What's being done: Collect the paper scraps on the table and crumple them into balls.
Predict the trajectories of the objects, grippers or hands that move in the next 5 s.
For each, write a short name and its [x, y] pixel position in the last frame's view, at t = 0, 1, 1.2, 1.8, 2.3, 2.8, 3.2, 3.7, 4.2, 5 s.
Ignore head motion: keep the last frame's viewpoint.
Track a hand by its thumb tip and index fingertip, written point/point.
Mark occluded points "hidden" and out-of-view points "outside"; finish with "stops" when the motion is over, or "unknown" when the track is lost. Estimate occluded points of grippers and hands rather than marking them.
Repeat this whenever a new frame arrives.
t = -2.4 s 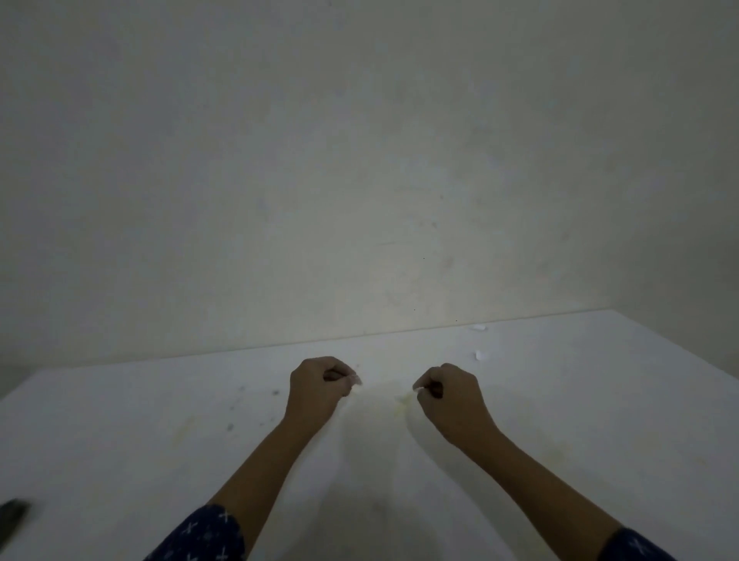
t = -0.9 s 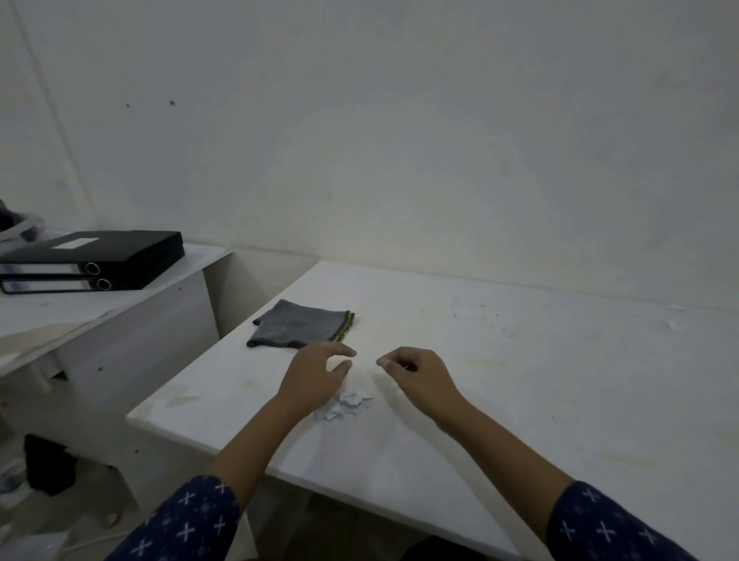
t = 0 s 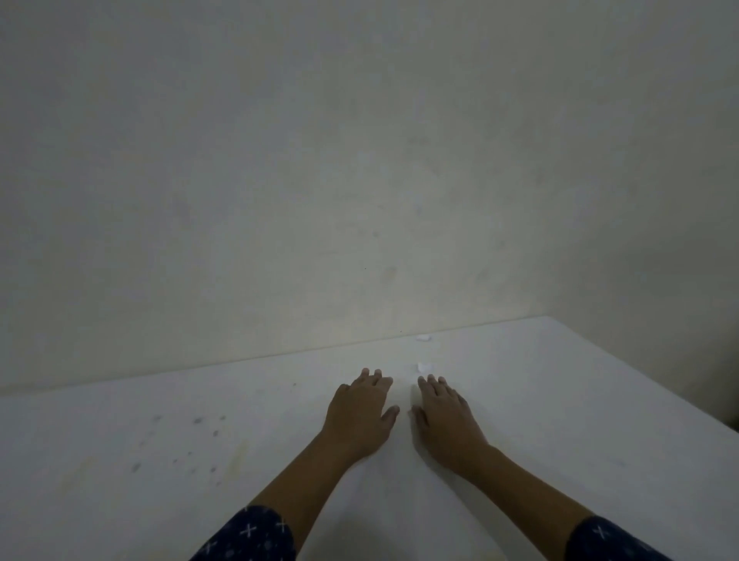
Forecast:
white paper scrap: [424, 338] [425, 342] [425, 343] [339, 471] outside outside outside hidden hidden hidden
white paper scrap: [423, 368] [457, 380] [461, 381] [374, 481] outside outside outside hidden hidden hidden
left hand: [395, 399]/[391, 367] [420, 339]/[428, 341] [419, 348]/[427, 344] [327, 458]/[340, 462] outside outside outside outside outside outside
right hand: [418, 398]/[423, 367] [462, 374]/[456, 364] [467, 375]/[462, 368] [383, 484]/[386, 477] outside outside outside outside outside outside

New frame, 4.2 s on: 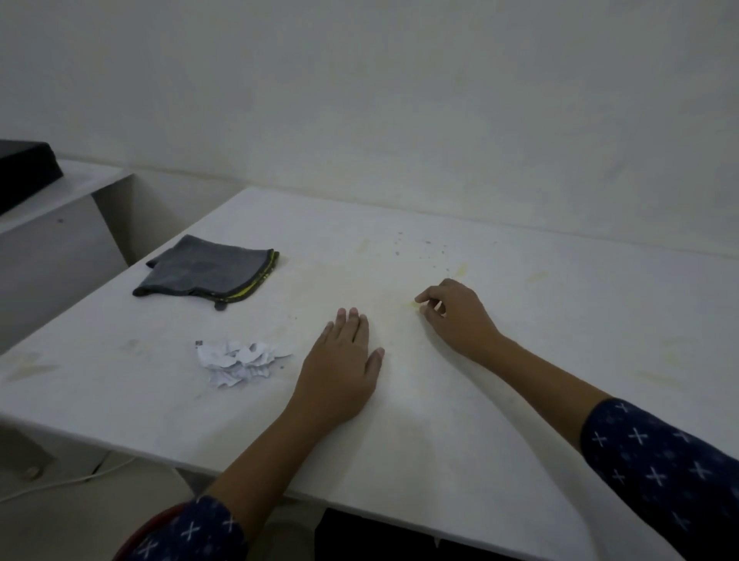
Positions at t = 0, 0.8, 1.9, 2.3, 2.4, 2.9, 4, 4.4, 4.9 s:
yellow strip: [415, 305] [403, 304] [445, 267] [373, 291] [337, 305] [273, 350] [289, 346] stops
left hand: [378, 344]/[362, 307] [377, 341]/[364, 303] [380, 341]/[370, 302] [362, 316]/[353, 297] [343, 324]/[332, 304] [265, 375]/[249, 368] [343, 351]/[332, 359] [525, 405]/[515, 376] [544, 411]/[551, 398]
right hand: [428, 306]/[419, 301] [408, 302]/[408, 306] [447, 257]/[437, 264] [371, 293]/[367, 286] [342, 305]/[340, 290] [279, 357]/[281, 335] [382, 323]/[373, 322] [576, 397]/[573, 349] [644, 428]/[615, 368]

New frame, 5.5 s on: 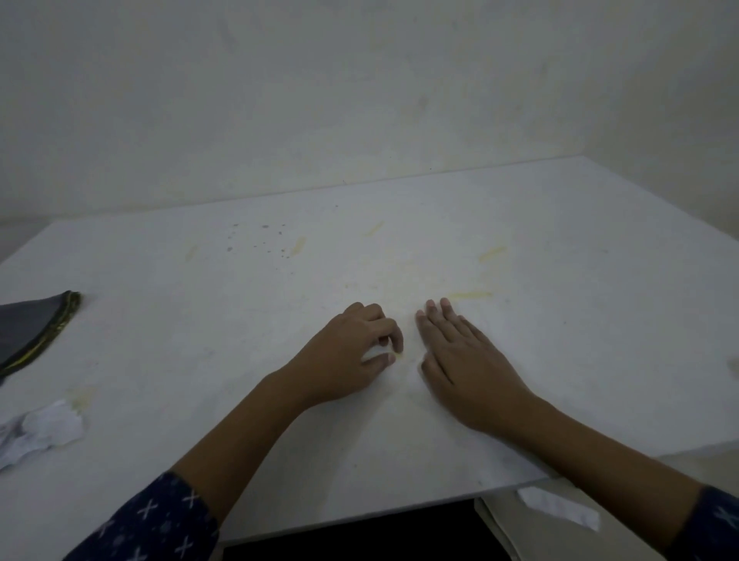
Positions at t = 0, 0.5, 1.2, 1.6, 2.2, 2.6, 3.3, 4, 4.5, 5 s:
yellow strip: [404, 356] [386, 350] [307, 327] [168, 347] [61, 390] [72, 400] stops
yellow strip: [191, 251] [191, 251] [191, 251] [191, 251] [191, 251] [191, 251] [191, 251] [193, 250] [190, 250] [145, 272]
left hand: [397, 354]/[401, 349] [389, 343]/[387, 349] [313, 309]/[303, 288] [159, 335]/[148, 317] [69, 382]/[39, 375] [73, 396]/[44, 387] [194, 325]/[177, 295] [195, 316]/[178, 292] [185, 321]/[178, 293] [111, 310]/[104, 284]
right hand: [431, 354]/[419, 304] [432, 353]/[418, 303] [368, 336]/[355, 319] [169, 346]/[174, 360] [74, 381]/[91, 396] [84, 398]/[124, 372] [210, 241]/[210, 241] [199, 241]/[198, 244] [197, 238]/[194, 245] [149, 257]/[152, 269]

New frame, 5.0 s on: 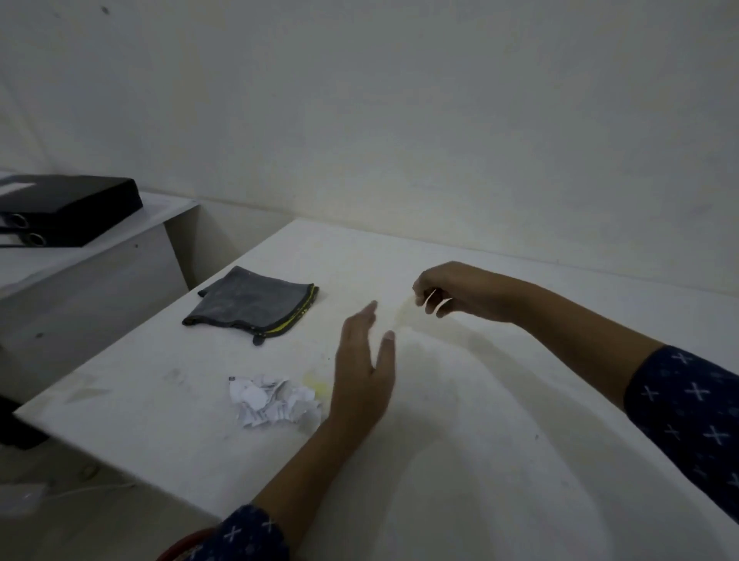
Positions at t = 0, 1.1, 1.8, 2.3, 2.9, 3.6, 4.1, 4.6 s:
yellow strip: [409, 304] [317, 386] hidden hidden hidden hidden hidden hidden
yellow strip: [509, 316] [509, 316] [509, 316] [509, 316] [506, 321] [528, 287] [471, 322] [426, 327]
left hand: [385, 331]/[376, 303] [314, 376]/[309, 361] [364, 344]/[361, 333] [479, 385]/[461, 342] [480, 381]/[464, 340] [474, 375]/[462, 335] [437, 321]/[460, 339] [409, 334]/[413, 328]
right hand: [415, 292]/[416, 304] [324, 381]/[335, 359] [400, 351]/[403, 344] [535, 318]/[531, 317] [512, 315]/[512, 320] [542, 282]/[533, 287] [489, 314]/[487, 322] [437, 316]/[429, 313]

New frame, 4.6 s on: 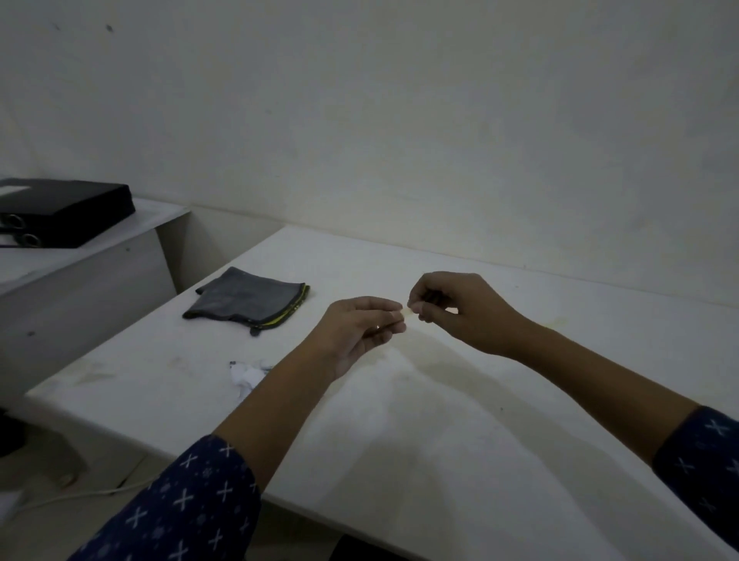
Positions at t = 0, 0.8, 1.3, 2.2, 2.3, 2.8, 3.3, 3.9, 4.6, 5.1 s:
yellow strip: [408, 312] [316, 359] [313, 368] hidden hidden hidden hidden hidden hidden hidden
yellow strip: [551, 323] [551, 323] [551, 323] [551, 323] [551, 323] [560, 323] [561, 322] [563, 339] [426, 341] [324, 351]
left hand: [393, 318]/[397, 313] [311, 354]/[313, 349] [309, 365]/[304, 356] [515, 395]/[493, 354] [514, 396]/[494, 355] [514, 394]/[497, 353] [510, 391]/[498, 352] [508, 375]/[497, 337] [413, 341]/[418, 336] [319, 344]/[318, 341]
right hand: [417, 301]/[410, 300] [323, 358]/[335, 369] [319, 373]/[341, 356] [568, 333]/[564, 328] [577, 325]/[574, 320] [576, 317]/[570, 320] [578, 315]/[578, 322] [560, 329]/[562, 343] [435, 339]/[431, 349] [327, 349]/[343, 357]

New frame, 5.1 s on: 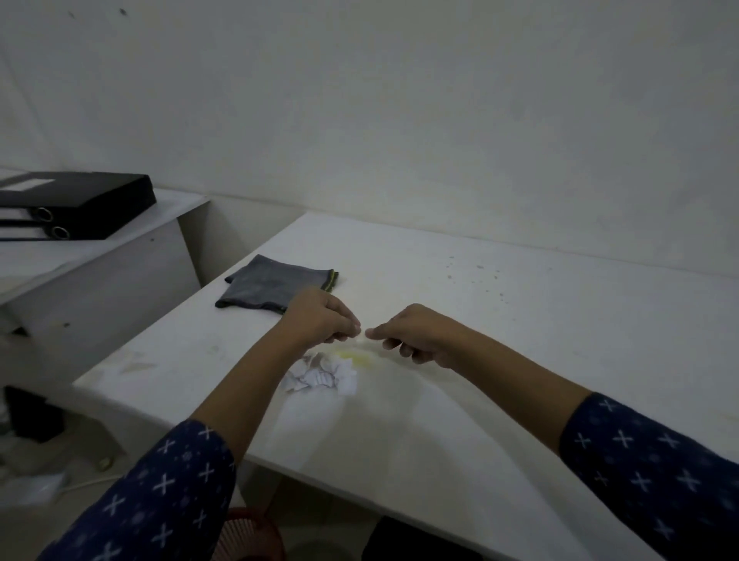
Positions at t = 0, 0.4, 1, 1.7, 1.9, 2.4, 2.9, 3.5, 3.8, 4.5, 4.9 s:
yellow strip: [363, 338] [354, 363] hidden hidden hidden hidden hidden hidden hidden hidden hidden
yellow strip: outside outside outside outside outside outside outside outside outside [735, 374] [599, 355]
left hand: [357, 331]/[355, 328] [350, 355]/[343, 349] [489, 364]/[488, 341] outside [726, 416]/[728, 407] [723, 400]/[731, 416] outside outside outside outside [592, 329]/[592, 327]
right hand: [365, 336]/[382, 344] [351, 358]/[386, 342] [534, 367]/[541, 350] outside outside outside outside outside outside outside [626, 364]/[607, 358]

